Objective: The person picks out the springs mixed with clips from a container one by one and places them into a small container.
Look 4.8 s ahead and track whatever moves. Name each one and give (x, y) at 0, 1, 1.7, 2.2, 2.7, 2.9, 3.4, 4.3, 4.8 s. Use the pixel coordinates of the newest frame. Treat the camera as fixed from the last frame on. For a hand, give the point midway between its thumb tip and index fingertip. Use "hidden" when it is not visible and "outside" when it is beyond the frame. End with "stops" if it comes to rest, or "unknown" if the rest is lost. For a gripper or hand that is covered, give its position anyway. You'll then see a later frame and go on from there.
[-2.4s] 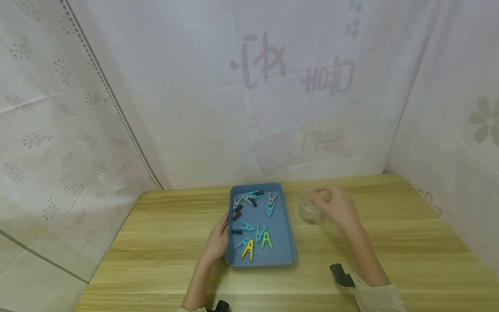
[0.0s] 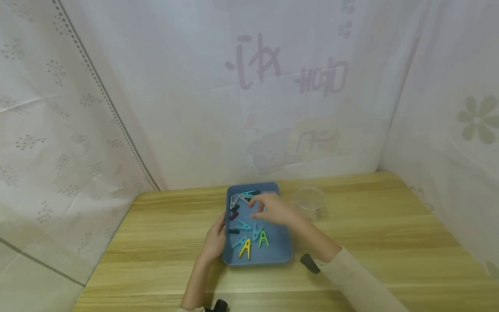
dark green spring: (234, 231) (234, 231) (234, 231) (234, 231) (234, 233) (234, 232) (236, 225) (242, 218) (246, 214)
right hand: (258, 215) (248, 227) (246, 233) (245, 236) (246, 235) (247, 234) (249, 228) (255, 223) (258, 218)

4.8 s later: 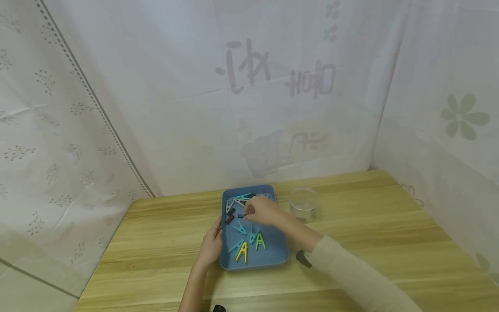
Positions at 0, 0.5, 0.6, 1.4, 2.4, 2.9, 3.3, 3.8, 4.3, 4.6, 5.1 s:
dark green spring: (241, 217) (244, 211) (245, 210) (261, 199) (291, 192) (297, 193) (301, 195) (305, 197) (296, 204) stops
right hand: (253, 220) (256, 215) (257, 214) (273, 203) (304, 197) (311, 198) (315, 200) (318, 202) (318, 201) (317, 199) (315, 196)

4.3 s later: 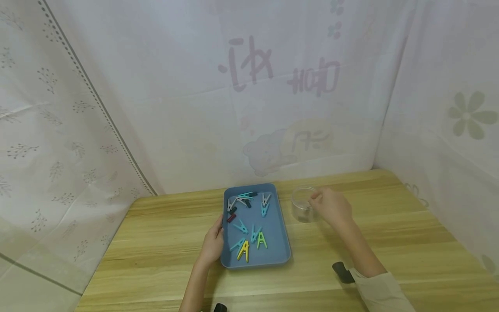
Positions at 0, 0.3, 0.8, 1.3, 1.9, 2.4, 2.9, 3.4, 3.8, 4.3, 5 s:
right hand: (320, 200) (319, 198) (318, 195) (311, 191) (299, 187) (283, 188) (268, 192) (255, 199) (249, 205) (245, 211) (240, 218)

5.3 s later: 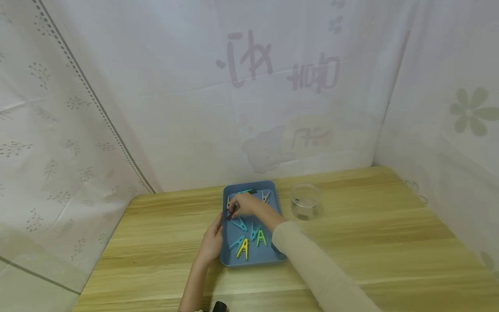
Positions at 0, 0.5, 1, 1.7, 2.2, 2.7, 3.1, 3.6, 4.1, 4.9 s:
dark red spring: (230, 217) (231, 215) (231, 213) (231, 210) (233, 207) (237, 205) (238, 204) (244, 201) (250, 200) (262, 200)
right hand: (240, 217) (242, 217) (241, 216) (243, 213) (245, 212) (248, 208) (250, 207) (255, 205) (261, 205) (272, 203)

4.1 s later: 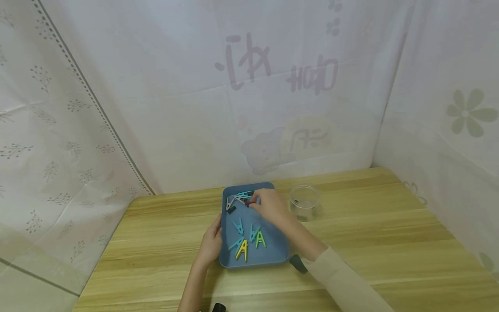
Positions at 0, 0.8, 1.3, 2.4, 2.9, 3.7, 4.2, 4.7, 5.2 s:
dark red spring: (249, 201) (260, 201) (269, 200) (282, 198) (288, 197) (297, 194) (302, 195) (305, 196) (306, 205)
right hand: (260, 206) (271, 204) (280, 202) (294, 201) (300, 200) (309, 199) (314, 199) stops

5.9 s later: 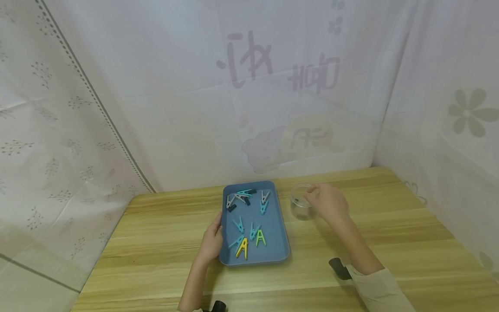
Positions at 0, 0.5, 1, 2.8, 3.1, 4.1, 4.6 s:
right hand: (316, 194) (308, 190) (297, 188) (274, 190) (271, 191) (263, 190) (259, 193)

